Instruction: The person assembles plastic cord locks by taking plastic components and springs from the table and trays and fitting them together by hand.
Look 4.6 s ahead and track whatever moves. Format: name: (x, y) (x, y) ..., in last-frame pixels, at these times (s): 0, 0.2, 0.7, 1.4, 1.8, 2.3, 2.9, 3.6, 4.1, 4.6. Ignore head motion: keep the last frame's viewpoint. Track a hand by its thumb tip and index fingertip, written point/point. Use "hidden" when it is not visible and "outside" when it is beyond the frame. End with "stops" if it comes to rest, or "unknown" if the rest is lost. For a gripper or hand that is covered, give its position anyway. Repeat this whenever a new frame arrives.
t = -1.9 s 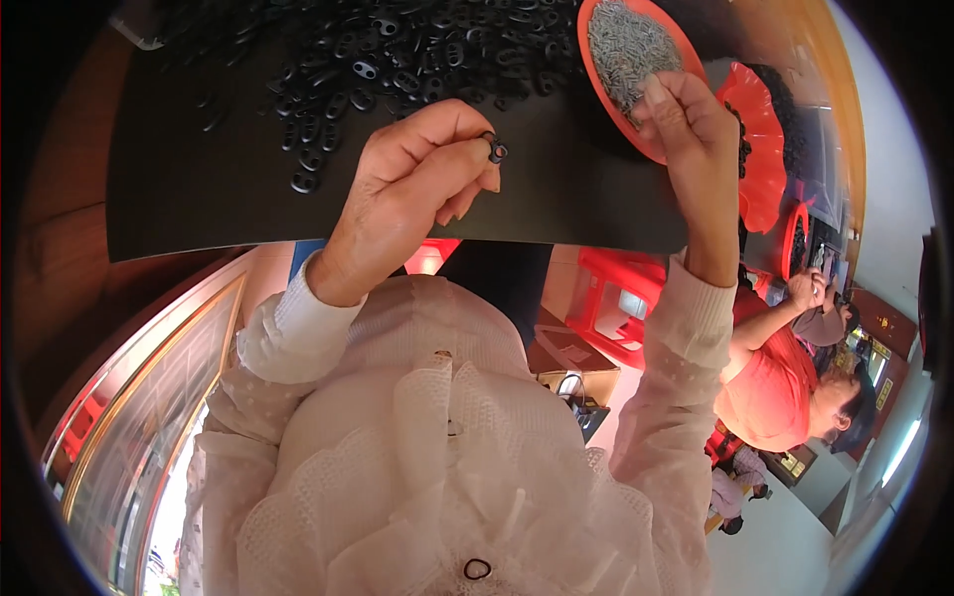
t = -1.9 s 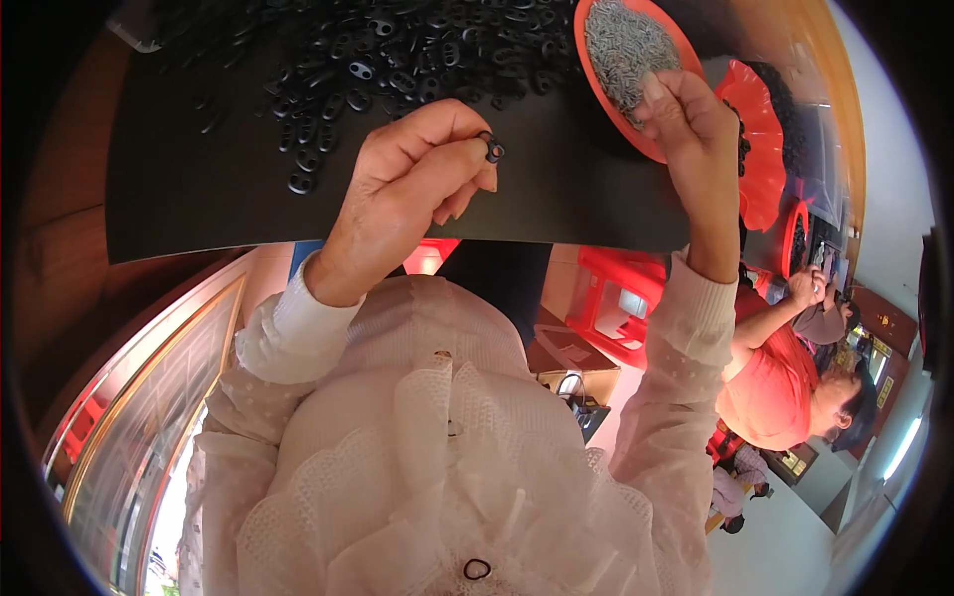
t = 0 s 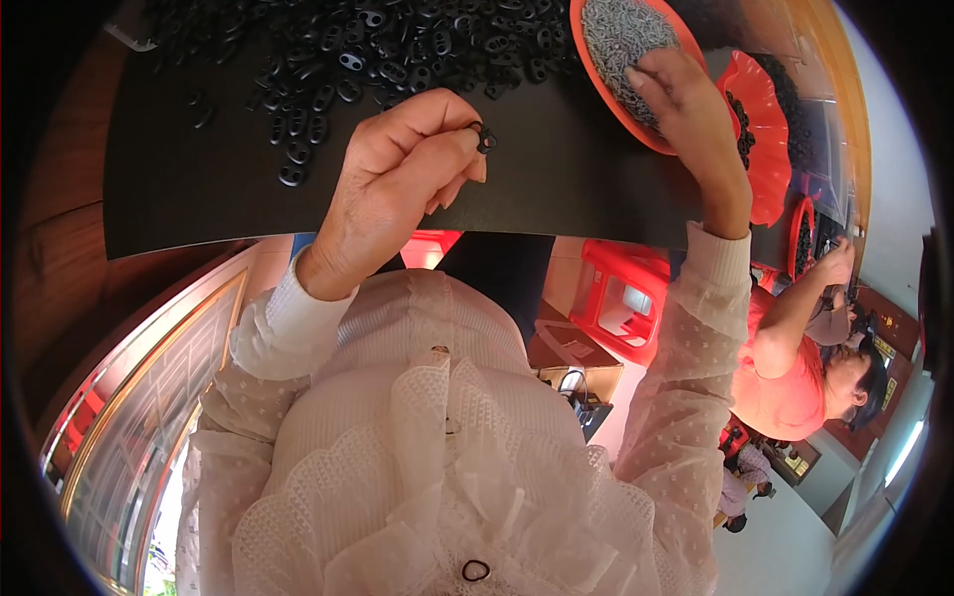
small black cord lock plunger: (483, 137) (485, 136) (482, 136) (477, 143) (479, 146) (478, 152) (488, 170) (506, 175) (496, 170) (493, 173)
small metal spring: hidden hidden hidden hidden hidden (491, 143) (505, 155) (521, 170) (511, 165) (507, 168)
left hand: (465, 135)/(481, 149) (470, 133)/(484, 149) (466, 131)/(482, 147) (456, 147)/(472, 154) (459, 149)/(475, 156) (467, 153)/(477, 163) (474, 167)/(477, 176) (484, 174)/(489, 184) (475, 173)/(478, 186) (477, 172)/(471, 182)
right hand: (642, 68)/(649, 63) (642, 66)/(648, 58) (594, 79)/(594, 98) (472, 106)/(497, 130) (474, 106)/(500, 130) (498, 127)/(511, 137) (504, 174)/(506, 170) (659, 531)/(689, 489) (539, 87)/(545, 75) (548, 132)/(529, 98)

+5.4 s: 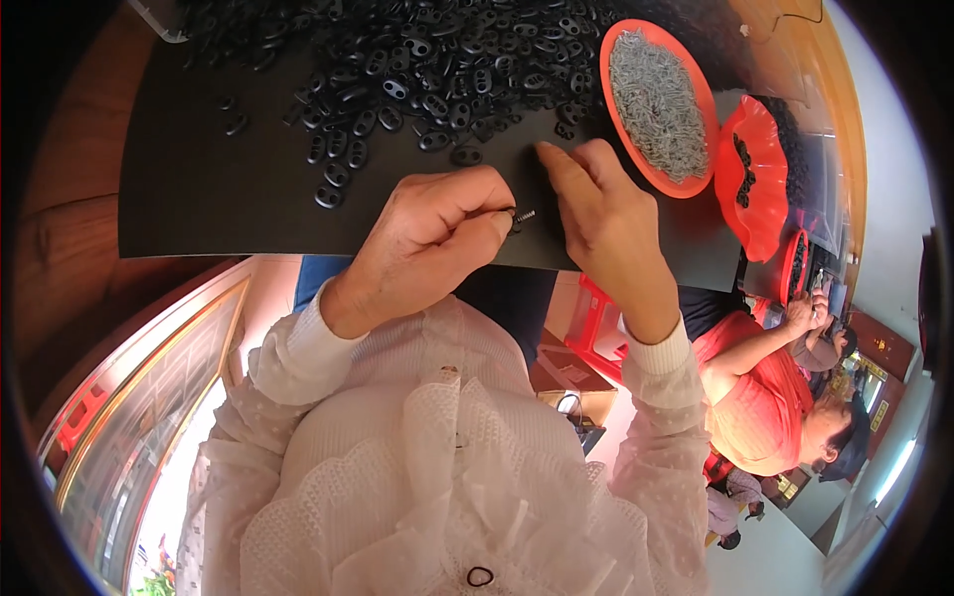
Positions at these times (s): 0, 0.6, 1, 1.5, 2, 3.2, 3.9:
small black cord lock plunger: (513, 221) (507, 214) (506, 210) (510, 214) (507, 212) (487, 194) (505, 207)
small metal spring: (526, 216) (520, 209) (522, 205) (524, 209) (521, 206) (498, 181) (520, 199)
black oval cord lock housing: hidden hidden hidden (537, 84) (542, 117) hidden (549, 191)
left hand: (492, 222)/(491, 231) (494, 216)/(492, 224) (496, 214)/(497, 221) (497, 217)/(495, 223) (487, 212)/(492, 225) (468, 182)/(485, 194) (493, 203)/(499, 216)
right hand: (568, 191)/(550, 146) (554, 180)/(551, 166) (549, 163)/(554, 160) (551, 103)/(548, 83) (545, 109)/(547, 117) (511, 180)/(505, 159) (554, 165)/(551, 205)

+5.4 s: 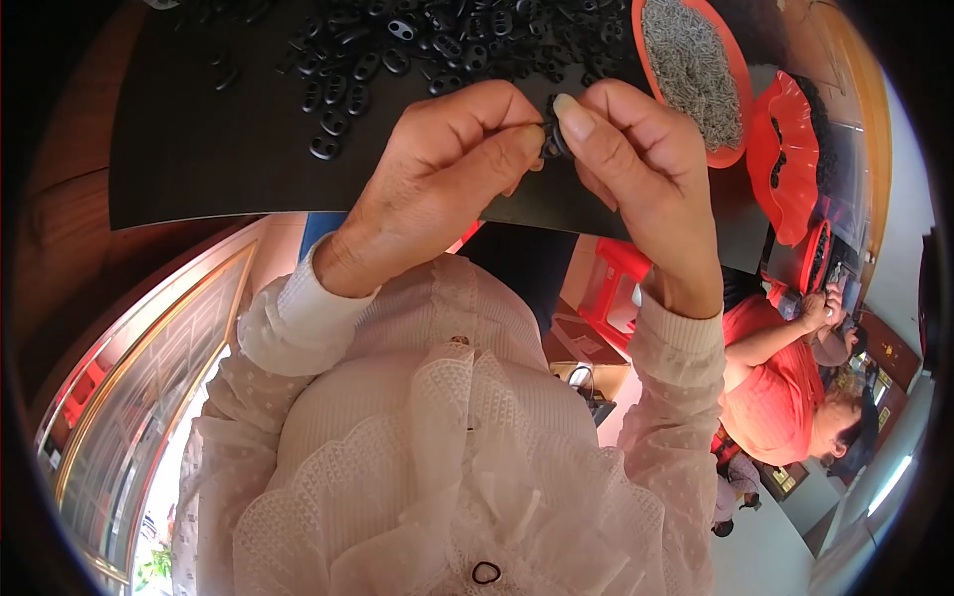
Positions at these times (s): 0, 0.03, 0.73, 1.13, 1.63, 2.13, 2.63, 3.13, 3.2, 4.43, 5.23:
small black cord lock plunger: (543, 142) (540, 140) (565, 141) hidden hidden hidden (556, 165) (576, 161) (589, 155) (618, 124) (590, 162)
black oval cord lock housing: (558, 131) (554, 130) (577, 131) (577, 164) (571, 153) (569, 163) (573, 146) (559, 116) (560, 114) hidden hidden
left hand: (536, 136)/(535, 156) (534, 136)/(533, 157) (539, 123)/(558, 131) (574, 129)/(572, 154) (566, 130)/(563, 151) (563, 143)/(560, 162) (565, 124)/(556, 157) (544, 97)/(549, 138) (546, 93)/(552, 133) (571, 45)/(564, 34) (586, 173)/(590, 162)
right hand: (562, 114)/(583, 155) (560, 114)/(582, 155) (535, 166)/(575, 102) (550, 194)/(581, 128) (551, 180)/(582, 170) (561, 184)/(573, 197) (569, 175)/(574, 186) (583, 164)/(587, 175) (593, 158)/(598, 170) (622, 137)/(631, 137) (596, 187)/(595, 178)

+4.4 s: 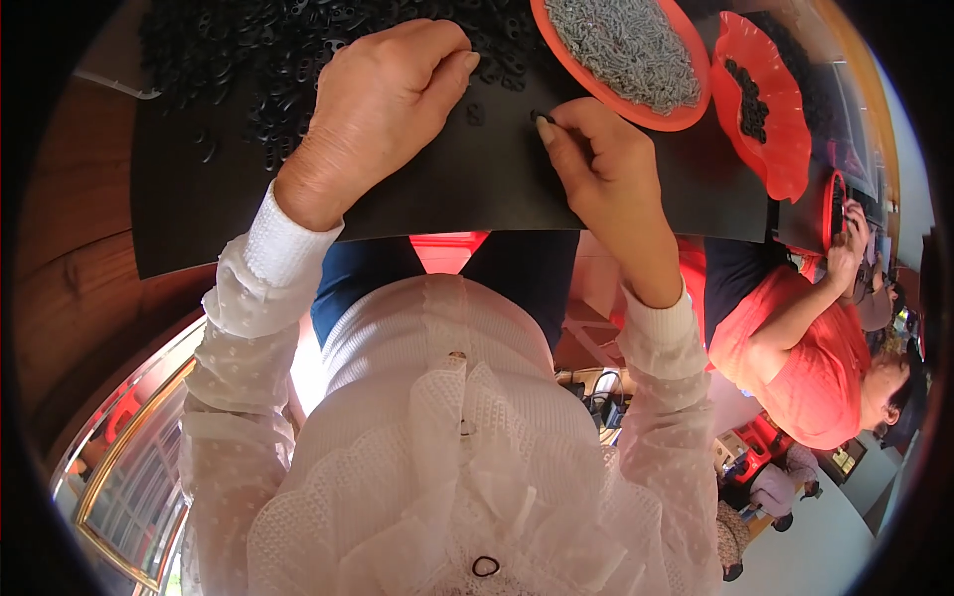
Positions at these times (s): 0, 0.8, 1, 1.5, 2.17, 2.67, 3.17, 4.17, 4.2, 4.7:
small black cord lock plunger: (541, 119) (503, 164) (469, 156) (434, 153) (432, 146) (458, 130) (456, 132) (454, 137) (455, 139) (453, 174)
small metal spring: hidden hidden hidden hidden hidden (497, 116) (487, 122) (475, 158) (474, 160) (468, 178)
left hand: (463, 58)/(456, 51) (498, 177)/(500, 165) (465, 168)/(464, 164) (426, 154)/(446, 159) (414, 139)/(440, 146) (440, 128)/(469, 142) (446, 131)/(466, 142) (455, 145)/(465, 164) (456, 147)/(467, 167) (443, 171)/(459, 191)
right hand: (548, 131)/(559, 128) (518, 187)/(517, 179) (525, 161)/(527, 145) (496, 79)/(489, 72) (482, 128)/(485, 120) (515, 123)/(504, 106) (488, 115)/(504, 122) (464, 134)/(486, 140) (465, 135)/(489, 142) (558, 146)/(556, 139)

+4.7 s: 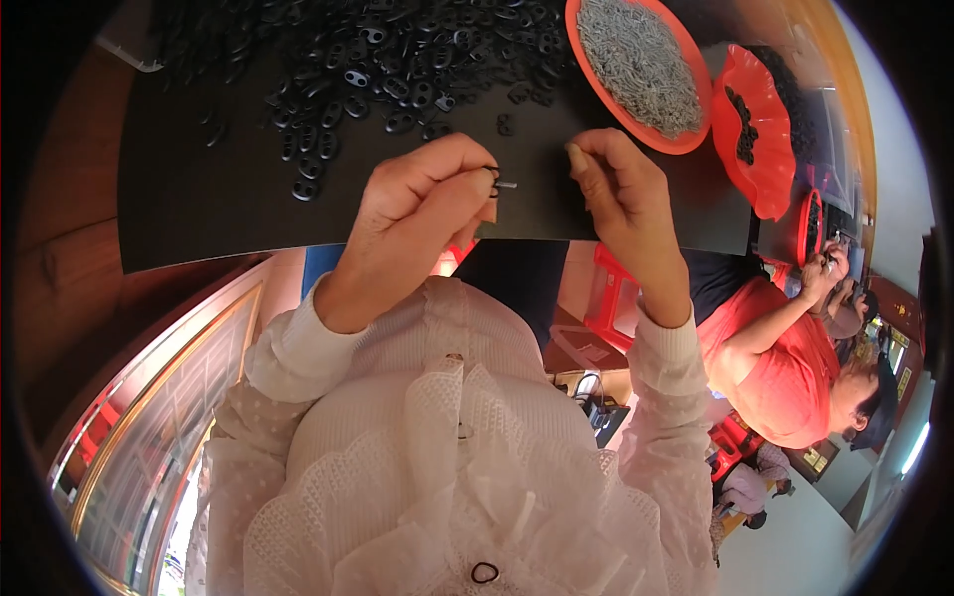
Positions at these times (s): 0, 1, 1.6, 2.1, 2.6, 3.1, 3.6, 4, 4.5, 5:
small black cord lock plunger: (492, 180) (472, 153) (497, 190) (487, 163) (472, 157) (468, 156) (473, 130) (493, 137) (482, 130) (480, 120)
small metal spring: (507, 185) (488, 155) (510, 186) (498, 154) (484, 147) (479, 146) (479, 115) (497, 122) (487, 114) (486, 106)
black oval cord lock housing: hidden hidden (519, 134) (519, 134) (512, 130) (524, 137) (536, 146) (518, 151) (493, 147) (509, 135)
left hand: (483, 176)/(496, 197) (465, 158)/(468, 171) (477, 190)/(485, 197) (470, 168)/(474, 180) (458, 161)/(471, 176) (453, 156)/(459, 173) (461, 130)/(474, 151) (474, 135)/(492, 151) (463, 133)/(487, 143) (466, 121)/(483, 133)
right hand: (577, 159)/(576, 152) (551, 136)/(553, 120) (537, 172)/(549, 169) (568, 126)/(575, 114) (530, 144)/(528, 117) (538, 139)/(542, 129) (547, 150)/(535, 143) (540, 149)/(520, 141) (512, 154)/(501, 141) (528, 139)/(522, 127)

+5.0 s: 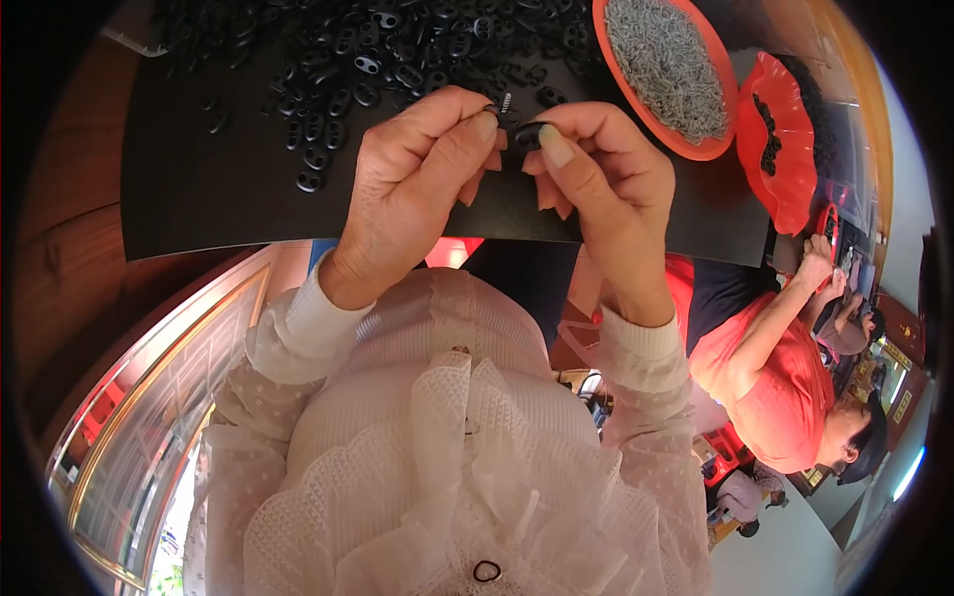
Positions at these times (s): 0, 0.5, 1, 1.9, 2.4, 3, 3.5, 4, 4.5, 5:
small black cord lock plunger: (499, 116) (514, 117) (510, 151) (504, 193) (503, 207) (513, 192) (516, 182) (515, 171) (522, 170) hidden
small metal spring: (507, 101) (521, 104) (520, 138) (518, 181) (521, 201) hidden hidden hidden hidden hidden
black oval cord lock housing: (531, 136) (561, 148) (562, 161) (547, 161) (536, 190) (528, 181) (525, 173) (524, 168) (526, 165) (532, 185)
left hand: (484, 117)/(502, 130) (498, 118)/(512, 142) (489, 144)/(505, 159) (485, 186)/(488, 205) (484, 197)/(481, 220) (490, 195)/(484, 213) (501, 190)/(497, 209) (504, 181)/(505, 203) (508, 174)/(505, 205) (531, 156)/(519, 193)
right hand: (550, 139)/(544, 126) (571, 146)/(570, 142) (575, 146)/(563, 151) (566, 147)/(535, 136) (558, 178)/(539, 159) (541, 171)/(536, 162) (540, 163)/(532, 154) (536, 145)/(537, 115) (511, 204)/(538, 140) (520, 212)/(558, 154)

